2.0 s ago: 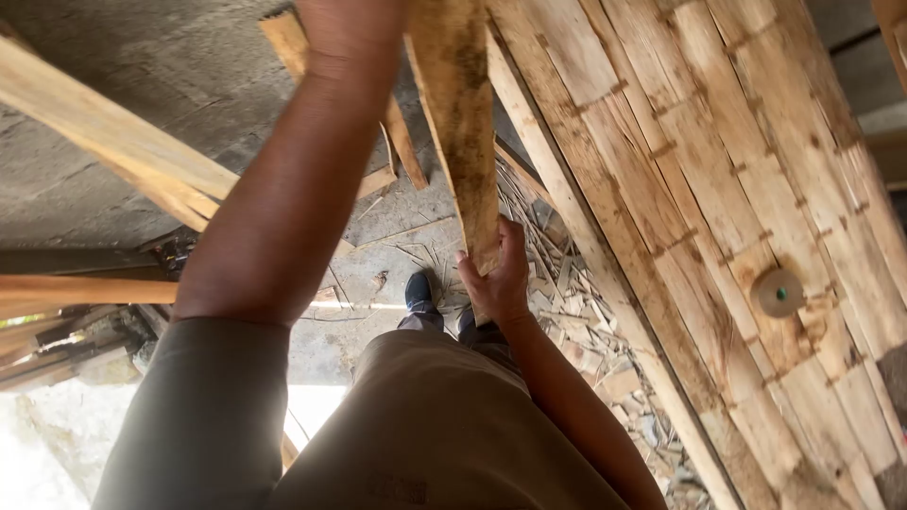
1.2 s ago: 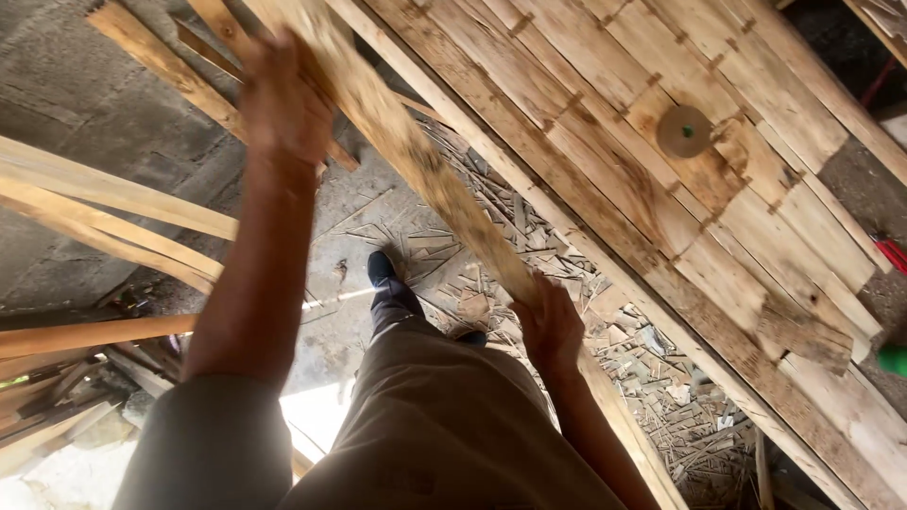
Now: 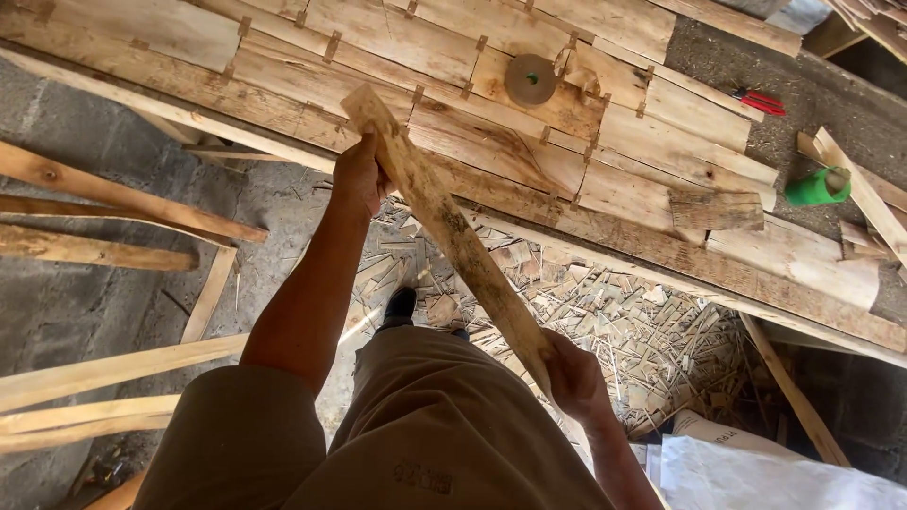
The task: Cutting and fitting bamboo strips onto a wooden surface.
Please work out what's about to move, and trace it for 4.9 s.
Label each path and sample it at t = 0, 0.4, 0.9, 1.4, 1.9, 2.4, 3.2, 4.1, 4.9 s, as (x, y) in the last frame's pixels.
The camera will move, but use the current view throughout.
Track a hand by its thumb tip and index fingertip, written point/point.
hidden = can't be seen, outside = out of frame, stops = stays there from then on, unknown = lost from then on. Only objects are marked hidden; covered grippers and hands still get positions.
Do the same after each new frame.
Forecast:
long thin wood strip with dark stains: (527, 340) (508, 346) (509, 318) (516, 321) (522, 329) (525, 320) (526, 305) (530, 293) (526, 273)
left hand: (368, 125)/(387, 139) (356, 124)/(371, 132) (358, 110)/(380, 131) (364, 145)/(386, 160) (367, 177)/(390, 189) (357, 188)/(381, 200) (356, 214)/(366, 223) (354, 213)/(325, 216) (351, 199)/(327, 187)
right hand: (545, 352)/(540, 331) (524, 348)/(514, 340) (519, 313)/(516, 303) (522, 319)/(527, 308) (543, 320)/(541, 330) (542, 313)/(546, 325) (511, 311)/(498, 275) (517, 289)/(504, 258) (516, 273)/(508, 241)

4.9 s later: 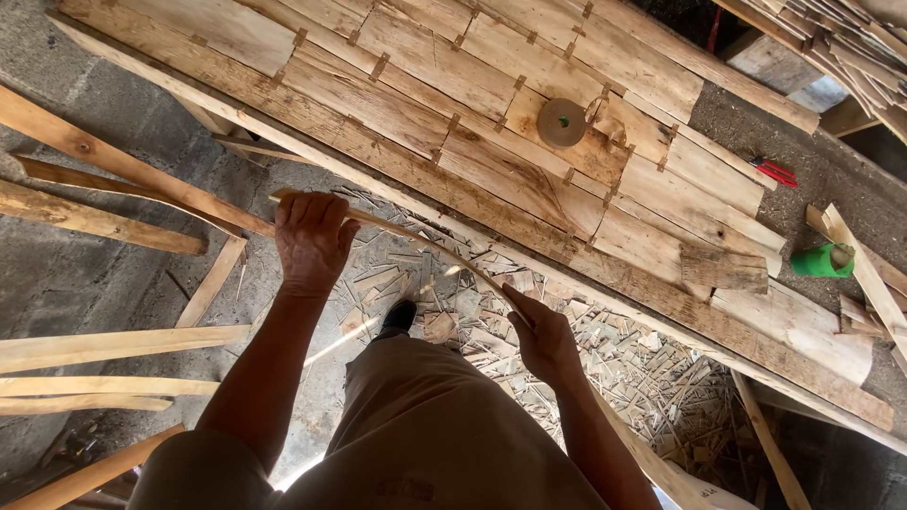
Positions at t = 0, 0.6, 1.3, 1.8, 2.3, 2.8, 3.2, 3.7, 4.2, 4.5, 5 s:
long thin wood strip with dark stains: (522, 315) (524, 301) (513, 305) (514, 304) (530, 334) (507, 270) (520, 282) (522, 256) (554, 282) (575, 290) (642, 287)
left hand: (367, 223)/(347, 208) (369, 221)/(348, 210) (352, 208)/(327, 204) (340, 207)/(318, 198) (362, 250)/(343, 247) (381, 195)/(359, 190) (352, 170)/(342, 150) (333, 144)/(322, 133) (396, 207)/(385, 195) (490, 243)/(484, 237) (546, 258)/(552, 253)
right hand: (512, 313)/(508, 281) (517, 302)/(517, 272) (513, 321)/(508, 289) (512, 315)/(509, 283) (498, 326)/(487, 297) (504, 279)/(502, 248) (501, 288)/(506, 248) (561, 293)/(560, 276) (585, 291)/(577, 282) (604, 310)/(606, 297) (707, 330)/(705, 324)

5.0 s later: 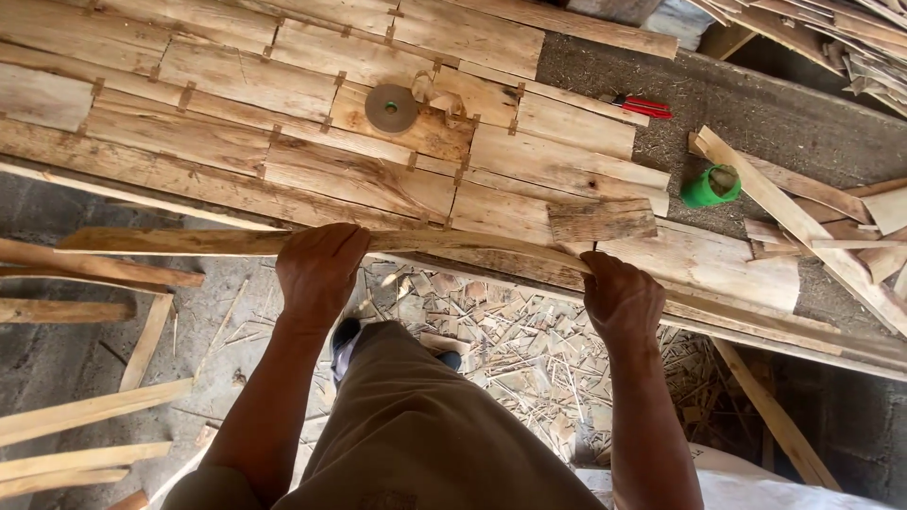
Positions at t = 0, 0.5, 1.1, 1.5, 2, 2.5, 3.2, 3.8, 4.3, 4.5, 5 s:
long thin wood strip with dark stains: (489, 241) (508, 213) (505, 149) (504, 129) (505, 128) (497, 132) (499, 136) (485, 136) (486, 130) (482, 125) (471, 105)
left hand: (364, 240)/(366, 234) (403, 214)/(397, 205) (459, 139)/(448, 132) (467, 130)/(459, 132) (475, 138)/(469, 137) (471, 139)/(464, 137) (472, 135)/(470, 130) (476, 142)/(469, 138) (439, 130)/(436, 127) (412, 127)/(410, 121) (407, 128)/(404, 124)
right hand: (586, 265)/(584, 259) (606, 227)/(603, 235) (648, 171)/(649, 167) (638, 140)/(651, 145) (637, 126)/(654, 132) (638, 127)/(653, 136) (659, 135)/(670, 137) (660, 125)/(671, 134) (672, 136)/(685, 134) (726, 113)/(728, 119) (705, 117)/(707, 133)

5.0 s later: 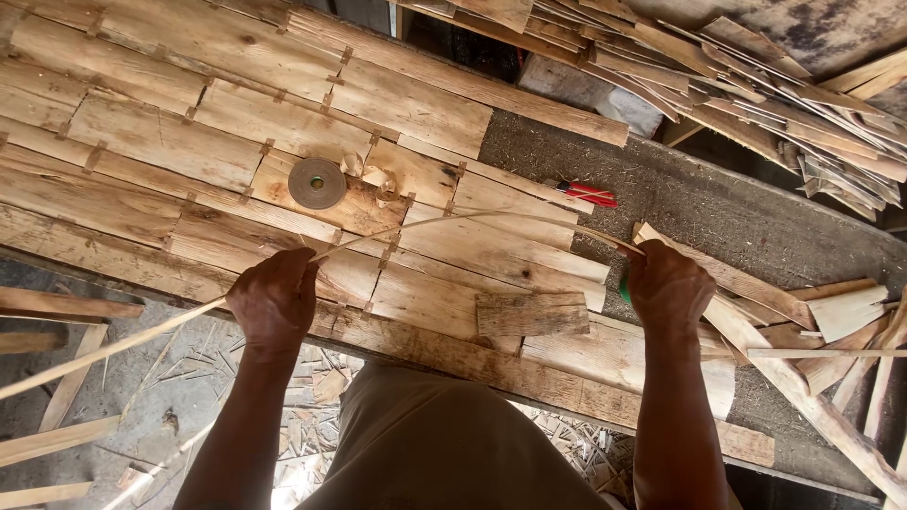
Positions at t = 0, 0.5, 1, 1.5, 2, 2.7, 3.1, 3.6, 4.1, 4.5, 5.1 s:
long thin wood strip with dark stains: (390, 229) (386, 209) (383, 248) (386, 272) (359, 267) (335, 265) (347, 259) (325, 236) (338, 201) (343, 207) (345, 211)
left hand: (314, 257)/(311, 253) (292, 240)/(286, 239) (286, 250)/(283, 246) (327, 275)/(343, 268) (297, 269)/(315, 266) (303, 261)/(313, 248) (354, 255)/(363, 238) (284, 250)/(274, 236) (349, 219)/(346, 223) (337, 216)/(334, 221) (338, 221)/(335, 225)
right hand: (637, 247)/(642, 260) (609, 261)/(625, 266) (621, 265)/(626, 266) (593, 246)/(589, 256) (635, 253)/(629, 251) (596, 254)/(610, 221) (515, 291)/(529, 225) (555, 285)/(562, 244) (588, 298)/(629, 240) (597, 313)/(651, 284) (575, 338)/(605, 312)

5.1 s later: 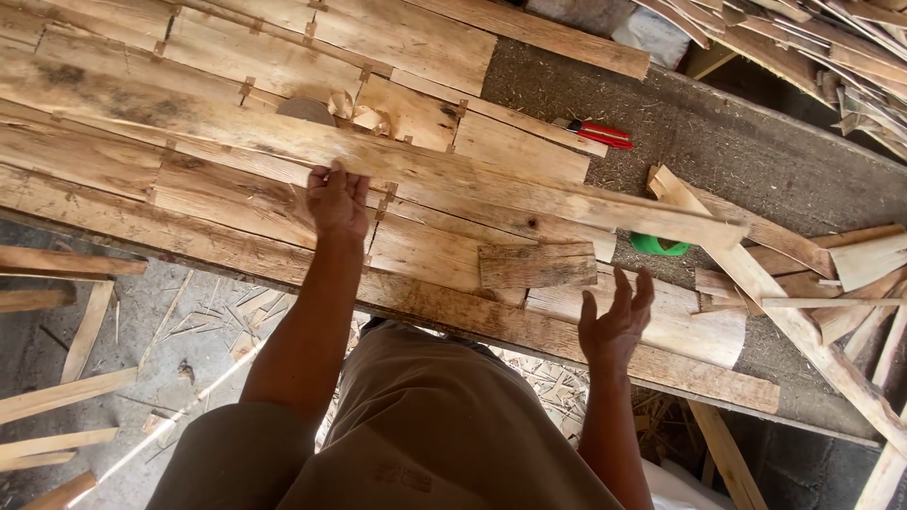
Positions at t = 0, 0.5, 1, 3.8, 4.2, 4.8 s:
long thin wood strip with dark stains: (340, 149) (392, 160) (439, 175) hidden hidden (284, 219)
short rectangular veneer piece: (537, 265) (537, 265) (537, 265) (591, 241) (625, 271) (597, 255)
left hand: (333, 160)/(330, 164) (424, 186)/(421, 192) (469, 215)/(467, 218) unknown
right hand: (585, 293)/(619, 268) (581, 273)/(609, 244) (532, 282)/(563, 234) (591, 254)/(589, 227) (633, 290)/(641, 271) (569, 212)/(579, 184)

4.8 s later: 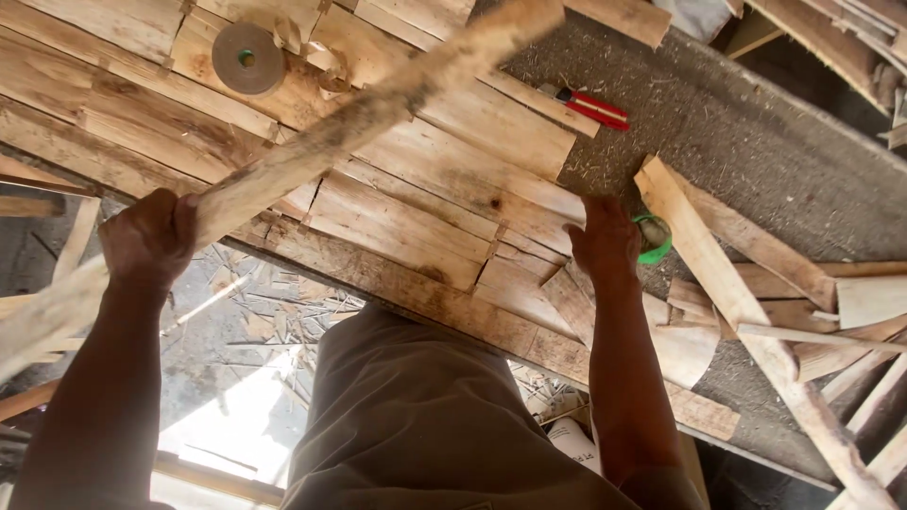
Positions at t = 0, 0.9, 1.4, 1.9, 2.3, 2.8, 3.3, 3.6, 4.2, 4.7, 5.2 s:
red utility knife: (592, 108) (579, 100) (599, 86) (477, 163) (462, 158) (459, 158) (461, 160) (462, 163) (465, 174) (468, 193) (459, 158)
left hand: (189, 198)/(171, 229) (268, 179)/(246, 169) (408, 183)/(407, 155) (451, 172)/(455, 152) (450, 176)/(453, 150) (452, 171)/(449, 142) (452, 170)/(451, 143) (455, 170)/(451, 153) stops
right hand: (566, 229)/(585, 198) (591, 122)/(597, 96) (611, 118)/(624, 110) (503, 207)/(501, 155) (484, 202)/(479, 153) (477, 205)/(474, 153) (485, 210)/(476, 158) (488, 213)/(478, 161) (491, 229)/(480, 176) (491, 240)/(485, 193) (479, 200)/(475, 157)

